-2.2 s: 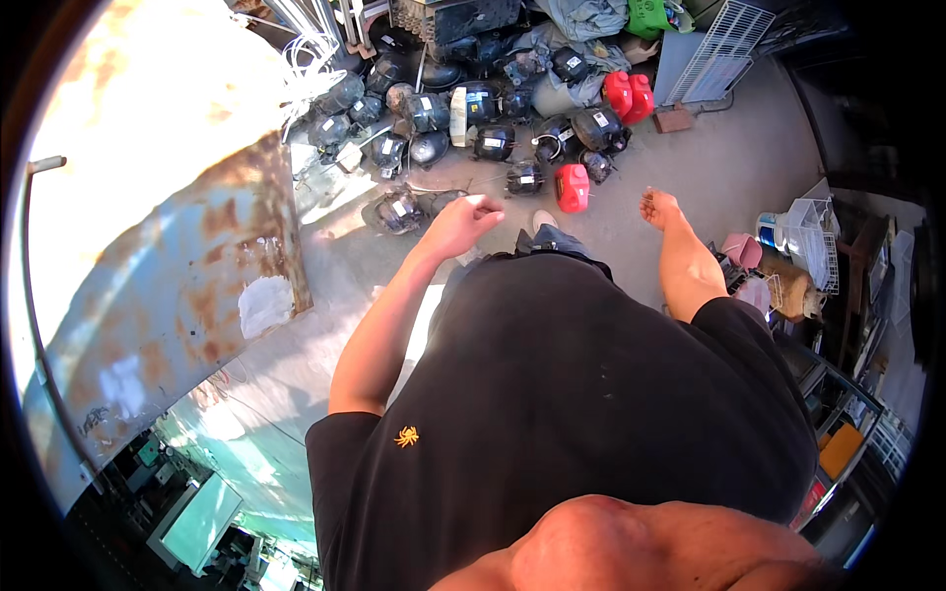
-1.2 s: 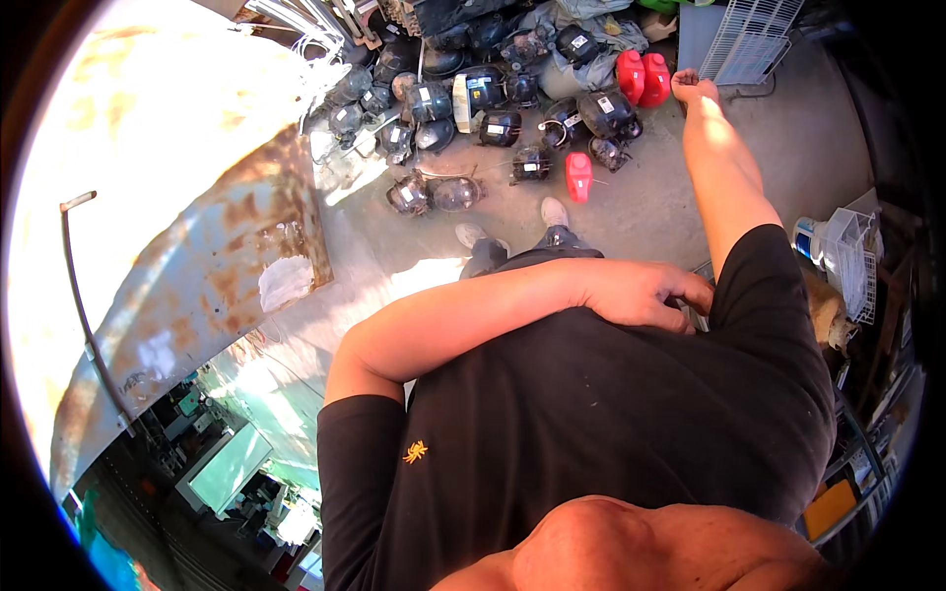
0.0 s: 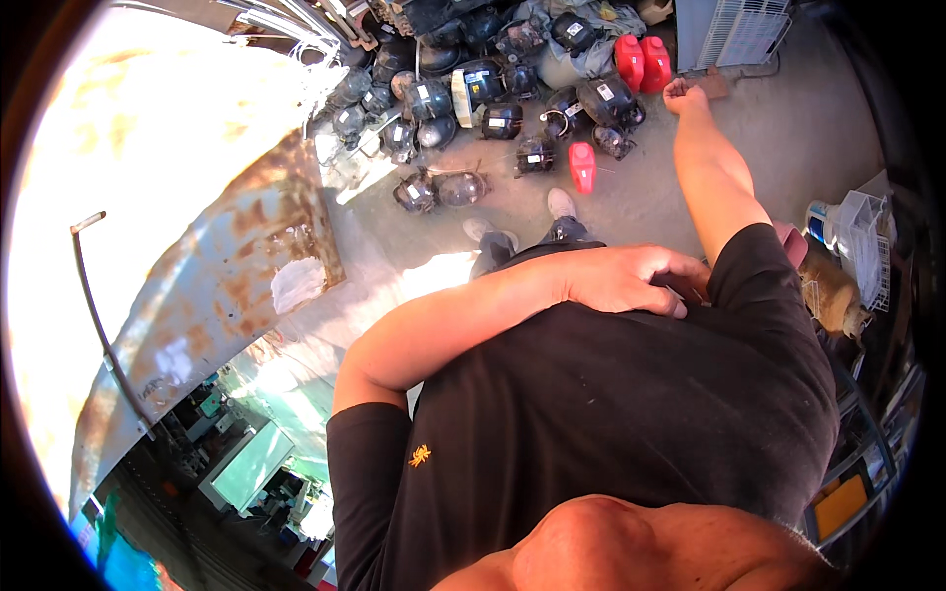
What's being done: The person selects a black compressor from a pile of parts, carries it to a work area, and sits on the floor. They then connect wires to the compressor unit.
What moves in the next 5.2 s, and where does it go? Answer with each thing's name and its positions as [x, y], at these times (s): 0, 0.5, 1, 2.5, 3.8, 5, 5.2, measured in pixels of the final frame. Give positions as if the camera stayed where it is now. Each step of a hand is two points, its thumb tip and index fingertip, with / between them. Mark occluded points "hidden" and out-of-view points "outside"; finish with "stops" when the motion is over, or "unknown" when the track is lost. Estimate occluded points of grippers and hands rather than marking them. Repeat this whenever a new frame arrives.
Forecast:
left hand: [681, 322]/[716, 297] [670, 327]/[708, 307] [671, 311]/[699, 300] [436, 289]/[435, 279] [406, 296]/[406, 287] [435, 313]/[436, 305] [427, 315]/[428, 306]
right hand: [694, 85]/[680, 77] [684, 97]/[674, 86] [680, 86]/[662, 79] [620, 131]/[623, 141] [562, 169]/[567, 177] [618, 193]/[621, 195] [613, 195]/[615, 198]

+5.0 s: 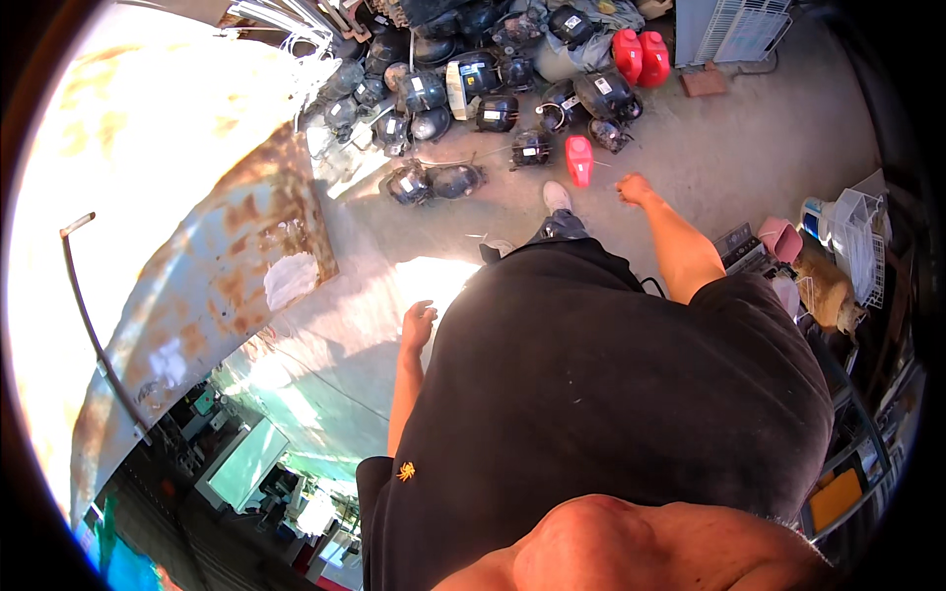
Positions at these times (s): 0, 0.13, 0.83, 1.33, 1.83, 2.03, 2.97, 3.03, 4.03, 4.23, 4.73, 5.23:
large dusty black compressor with white label: [421, 92] [421, 92] [421, 92] [421, 92] [421, 92] [421, 92] [415, 101] [415, 102] [449, 126] stops
left hand: [428, 314]/[429, 306] [420, 317]/[421, 308] [427, 354]/[429, 348] [415, 336]/[419, 329] [436, 299]/[435, 300] [460, 278]/[452, 278] [447, 256]/[440, 256] stops
right hand: [608, 189]/[611, 191] [603, 191]/[605, 194] [561, 213]/[566, 216] [552, 206]/[560, 211] [456, 137]/[469, 139] [437, 116]/[444, 125] [427, 99]/[432, 107] [426, 99]/[432, 107] [459, 126]/[464, 121] stops

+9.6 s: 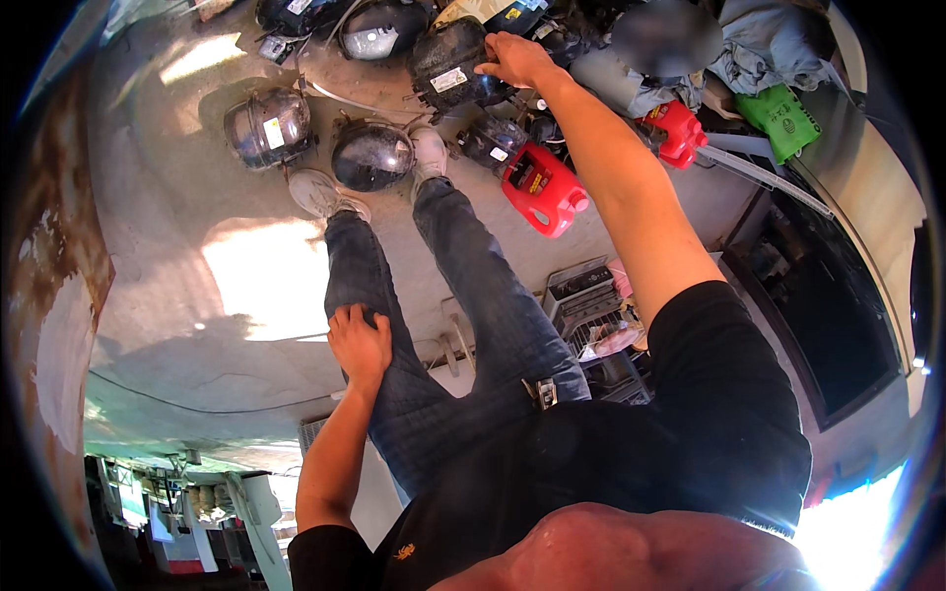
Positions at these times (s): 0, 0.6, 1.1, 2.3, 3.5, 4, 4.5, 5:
large dusty black compressor with white label: [455, 65] [459, 64] [458, 64] [456, 65] outside stops
left hand: [376, 316]/[363, 310] [378, 318]/[366, 311] [378, 317]/[366, 312] [365, 299]/[356, 298] [356, 289]/[351, 292] [359, 295]/[354, 297] [369, 303]/[362, 303] [413, 306]/[406, 293]
right hand: [478, 68]/[493, 50] [473, 71]/[503, 61] [473, 70]/[503, 58] [466, 76]/[482, 70] outside [482, 170]/[488, 172] [457, 305]/[465, 303] [463, 294]/[468, 290]

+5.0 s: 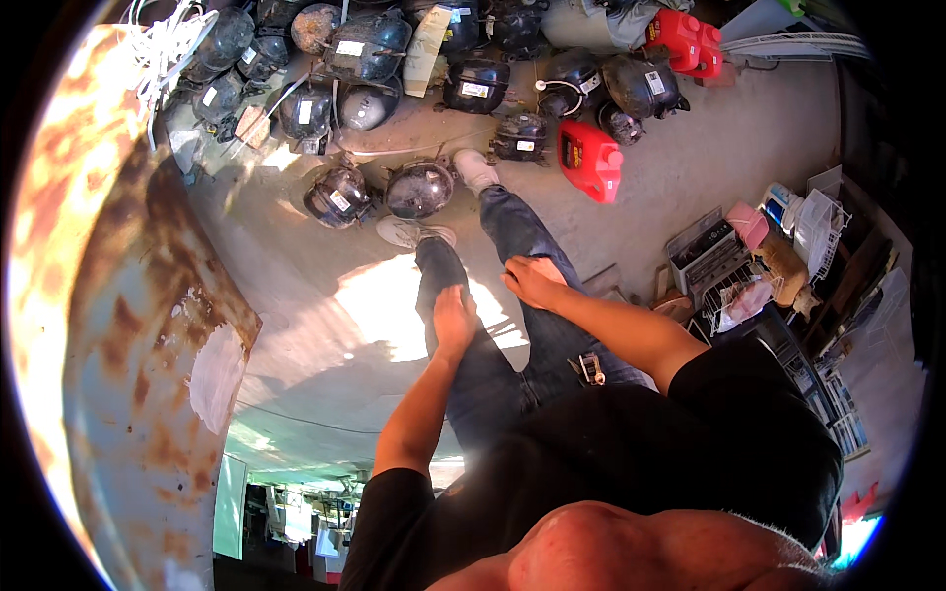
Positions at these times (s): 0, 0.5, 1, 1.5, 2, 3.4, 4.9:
round glossy black compressor: [368, 102] [368, 102] [368, 102] [368, 102] [368, 102] [379, 113] [384, 113]
left hand: [470, 297]/[463, 287] [554, 307]/[548, 281] [461, 306]/[453, 296] [383, 193]/[375, 191] [375, 126]/[336, 116] [394, 114]/[360, 108] [314, 38]/[318, 34]
right hand: [506, 277]/[513, 273] [515, 296]/[513, 282] [494, 285]/[501, 282] [426, 226]/[433, 224] [434, 226]/[427, 210] [381, 69]/[375, 38] [392, 90]/[381, 53]

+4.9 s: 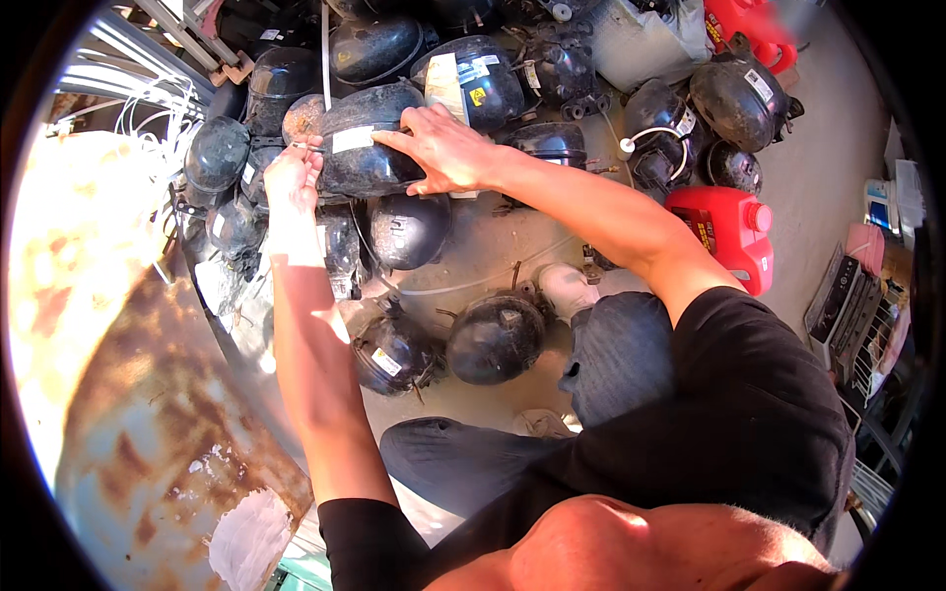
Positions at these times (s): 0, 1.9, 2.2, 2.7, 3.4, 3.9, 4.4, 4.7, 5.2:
large dusty black compressor with white label: [370, 140] [598, 97] stops
round glossy black compressor: [406, 229] [433, 239] [449, 243] [453, 241] [447, 241] stops
left hand: [301, 143]/[305, 137] [482, 250]/[417, 243] [495, 266]/[440, 250] [495, 268]/[440, 249] [491, 265]/[436, 248] stops
right hand: [412, 191]/[376, 135] [456, 232]/[447, 195] [470, 208]/[465, 173] [480, 190]/[478, 180] [475, 187]/[472, 173] [468, 181]/[471, 165] stops

